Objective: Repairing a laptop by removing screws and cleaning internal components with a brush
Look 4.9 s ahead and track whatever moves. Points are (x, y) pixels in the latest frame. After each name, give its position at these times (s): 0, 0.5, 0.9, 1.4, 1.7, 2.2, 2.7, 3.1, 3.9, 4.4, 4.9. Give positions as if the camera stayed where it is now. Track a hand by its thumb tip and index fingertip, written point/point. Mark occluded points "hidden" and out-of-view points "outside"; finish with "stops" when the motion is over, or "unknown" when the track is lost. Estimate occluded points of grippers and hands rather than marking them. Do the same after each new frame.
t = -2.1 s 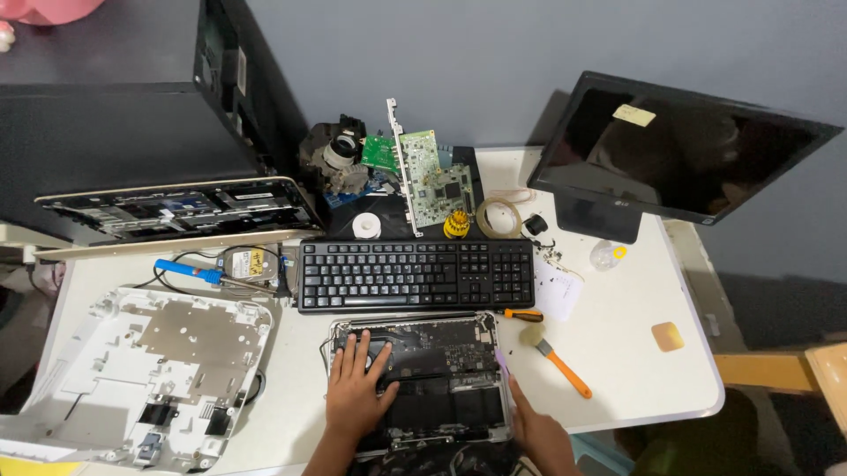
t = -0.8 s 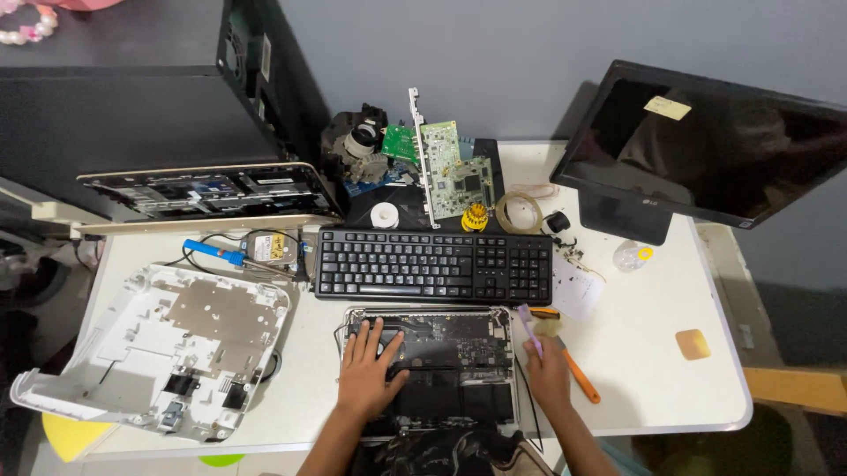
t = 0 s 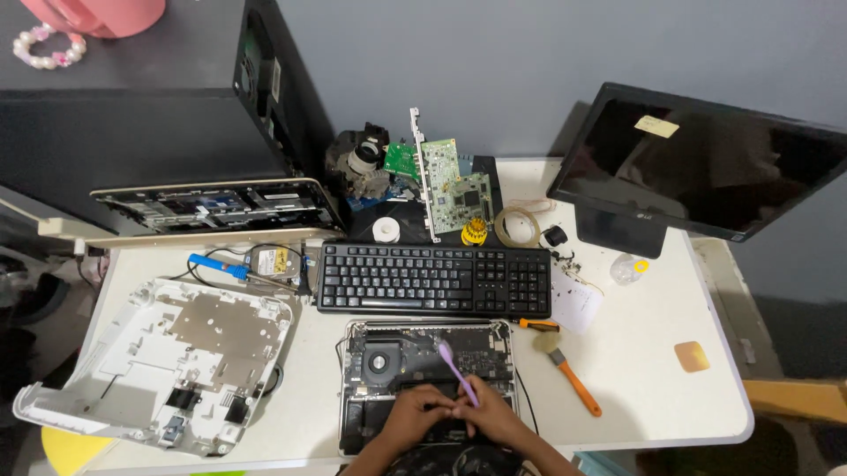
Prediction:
purple toothbrush: (463, 381) (463, 372) (492, 357) (521, 356) (474, 360) (453, 357) stops
orange and black screwdriver: (533, 324) (533, 324) (533, 324) (533, 324) (533, 324) (525, 323) (479, 351) (464, 374) (476, 377) (478, 385) (474, 385)
left hand: (454, 411)/(458, 405) (448, 389)/(447, 391) (442, 381)/(439, 384) (437, 381)/(437, 383) (433, 376)/(431, 380) (423, 362)/(422, 363) (429, 348)/(429, 340) (427, 344)/(432, 335) (449, 370)/(453, 364) (448, 359)/(454, 349) (448, 362)/(449, 359)
right hand: (451, 412)/(459, 397) (459, 384)/(449, 373) (491, 361)/(483, 355) (522, 359)/(516, 346) (472, 368)/(470, 349) (530, 331)/(528, 315) (481, 363)/(475, 348) (469, 381)/(455, 355) (477, 389)/(468, 376) (471, 389)/(462, 362) (468, 389)/(461, 366)

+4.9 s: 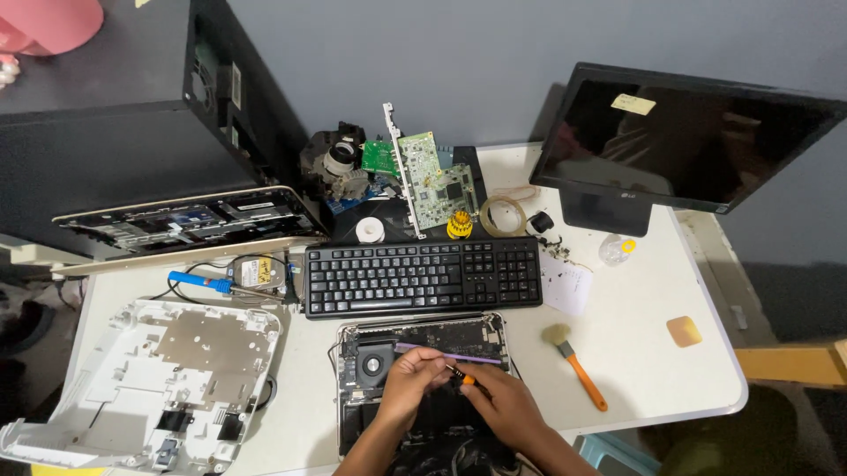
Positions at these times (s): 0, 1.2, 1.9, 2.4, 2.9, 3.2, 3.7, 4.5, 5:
orange and black screwdriver: (471, 382) (755, 350) (506, 315) (500, 314) (500, 313) (500, 313) (500, 312) (491, 325) (500, 320)
left hand: (444, 361)/(444, 357) (411, 366)/(410, 354) (404, 366)/(388, 330) stops
right hand: (466, 387)/(457, 364) (742, 341)/(742, 343) (493, 317)/(494, 310) (488, 320)/(488, 312) (486, 318)/(486, 311) (488, 319)/(485, 313) (487, 317)/(487, 313) (491, 329)/(483, 314) (490, 321)/(492, 315)

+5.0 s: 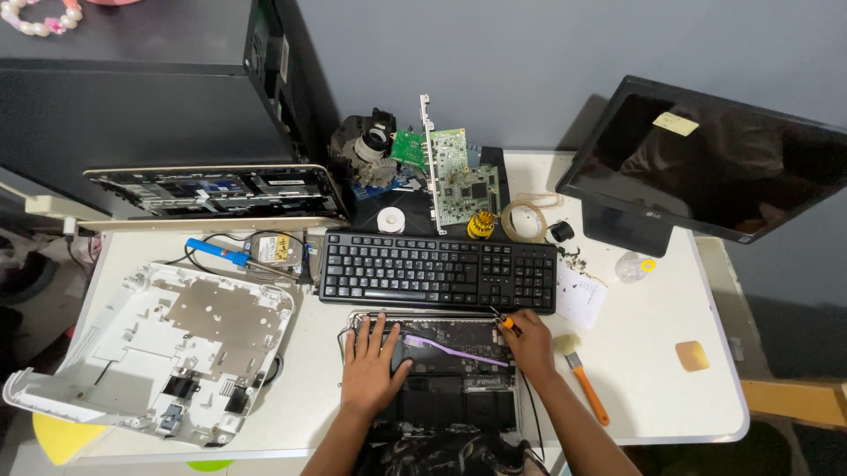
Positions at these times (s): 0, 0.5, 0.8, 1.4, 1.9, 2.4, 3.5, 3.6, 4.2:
orange and black screwdriver: (511, 325) (505, 330) (515, 327) (520, 332) (537, 298) (525, 293) (512, 291) (512, 290) (514, 306)
right hand: (500, 325)/(503, 319) (503, 334)/(498, 316) (503, 325)/(505, 316) (516, 339)/(519, 324) (540, 291)/(542, 286) (511, 299)/(528, 285) (504, 296)/(510, 286) (503, 296)/(509, 288) (507, 310)/(509, 303)

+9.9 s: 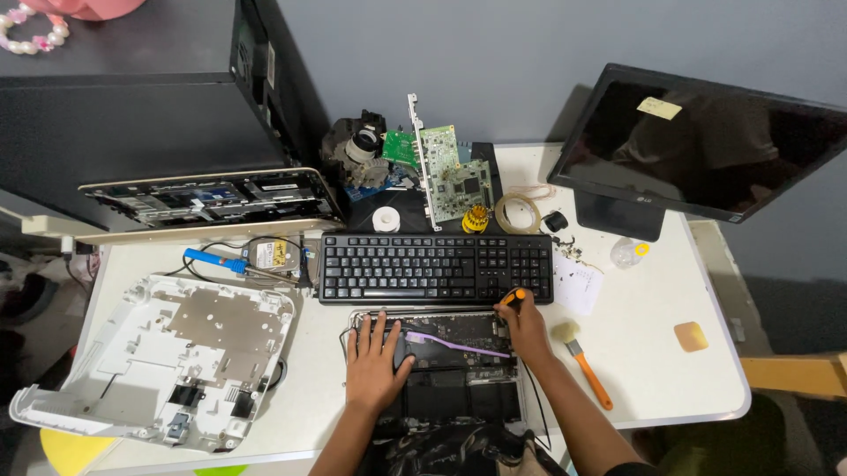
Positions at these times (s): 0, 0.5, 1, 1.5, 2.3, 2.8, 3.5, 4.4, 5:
orange and black screwdriver: (512, 297) (512, 300) (517, 294) (512, 296) (516, 302) (531, 301) (538, 317) (511, 336) (515, 334)
left hand: (413, 356)/(398, 321) (413, 357)/(399, 321) (414, 354)/(399, 319) (411, 352)/(397, 317) (412, 354)/(397, 317) (414, 351)/(399, 315) (408, 351)/(396, 319) (466, 342)/(471, 337) (461, 344)/(463, 344)
right hand: (503, 303)/(509, 294) (503, 306)/(509, 298) (506, 301)/(515, 296) (497, 300)/(504, 291) (491, 297)/(514, 305) (509, 293)/(507, 297) (525, 301)/(518, 312) (506, 318)/(490, 332) (501, 319)/(490, 332)

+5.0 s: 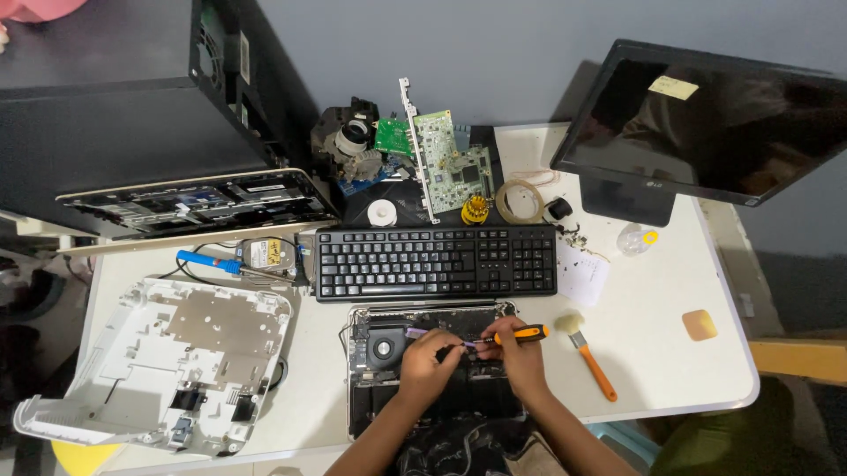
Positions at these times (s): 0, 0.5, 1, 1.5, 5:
orange and black screwdriver: (516, 335) (509, 339) (502, 347) (496, 341) (518, 294)
right hand: (501, 320)/(490, 332) (485, 329)/(480, 338) (466, 342)/(469, 346) (470, 339)/(470, 340) (507, 298)/(514, 298)

